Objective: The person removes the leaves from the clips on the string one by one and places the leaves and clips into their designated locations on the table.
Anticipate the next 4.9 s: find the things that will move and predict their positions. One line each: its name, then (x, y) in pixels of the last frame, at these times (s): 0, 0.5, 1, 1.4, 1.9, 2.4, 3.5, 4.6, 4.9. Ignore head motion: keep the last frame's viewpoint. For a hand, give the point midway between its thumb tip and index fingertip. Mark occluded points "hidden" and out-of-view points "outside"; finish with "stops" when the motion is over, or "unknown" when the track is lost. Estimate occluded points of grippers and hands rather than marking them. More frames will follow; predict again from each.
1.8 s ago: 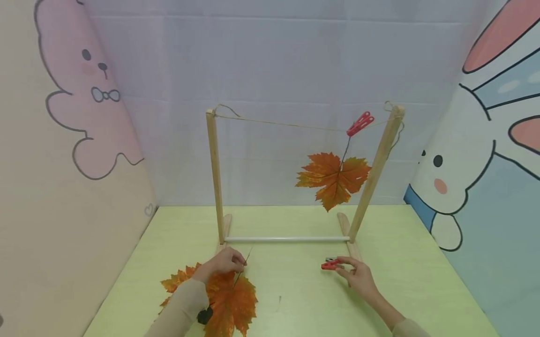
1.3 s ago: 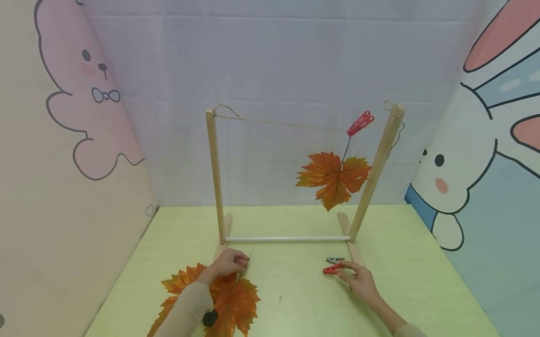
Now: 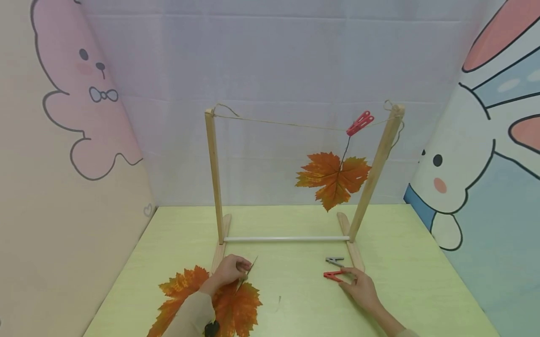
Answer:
left hand: (248, 273) (246, 271) (241, 261) (240, 252) (243, 239) (251, 226) (266, 195) (306, 171) (316, 162)
right hand: (338, 277) (339, 277) (339, 271) (345, 260) (348, 243) (349, 225) (352, 184) (370, 130) (374, 118)

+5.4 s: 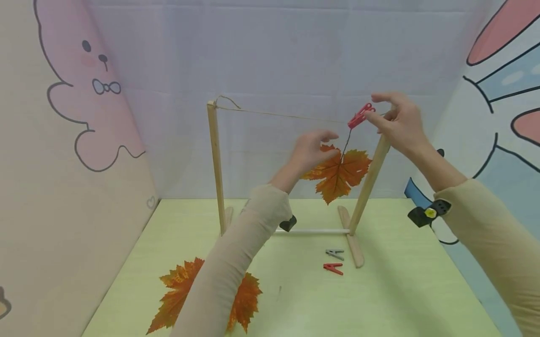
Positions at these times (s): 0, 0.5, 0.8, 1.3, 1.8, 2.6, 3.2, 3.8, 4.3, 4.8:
orange maple leaf: (337, 172) (337, 172) (340, 178) (329, 179) (322, 184) (300, 192) (284, 200) (274, 210) (271, 223) (270, 237)
red clothespin: (361, 116) (361, 117) (362, 117) (361, 119) (365, 113) (362, 106) (350, 123) (341, 161) (343, 186) (345, 213)
left hand: (338, 144) (348, 141) (349, 144) (344, 146) (337, 152) (311, 159) (295, 168) (284, 178) (281, 190) (278, 202)
right hand: (366, 105) (364, 106) (365, 108) (365, 110) (370, 105) (369, 98) (356, 117) (346, 157) (346, 183) (347, 210)

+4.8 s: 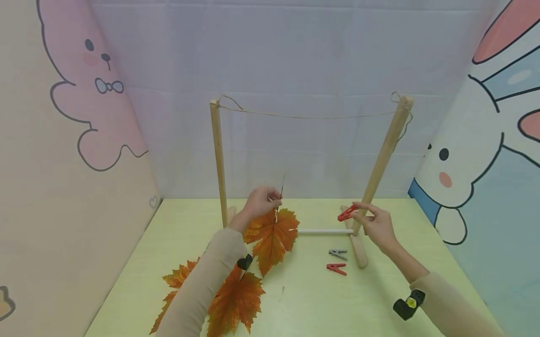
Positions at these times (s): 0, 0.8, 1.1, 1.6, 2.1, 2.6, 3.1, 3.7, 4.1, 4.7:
orange maple leaf: (273, 237) (273, 254) (271, 264) (268, 278) (264, 286) (262, 294) (259, 296) (263, 292) stops
red clothespin: (348, 213) (351, 236) (348, 243) (348, 249) (349, 253) (346, 256) (345, 259) (344, 263) (343, 267) (341, 277)
left hand: (281, 202) (278, 216) (275, 225) (271, 239) (272, 248) (272, 259) (271, 262) (273, 255) stops
right hand: (351, 210) (353, 233) (351, 239) (351, 244) (352, 249) (349, 251) (348, 254) (346, 259) (346, 261) (344, 271)

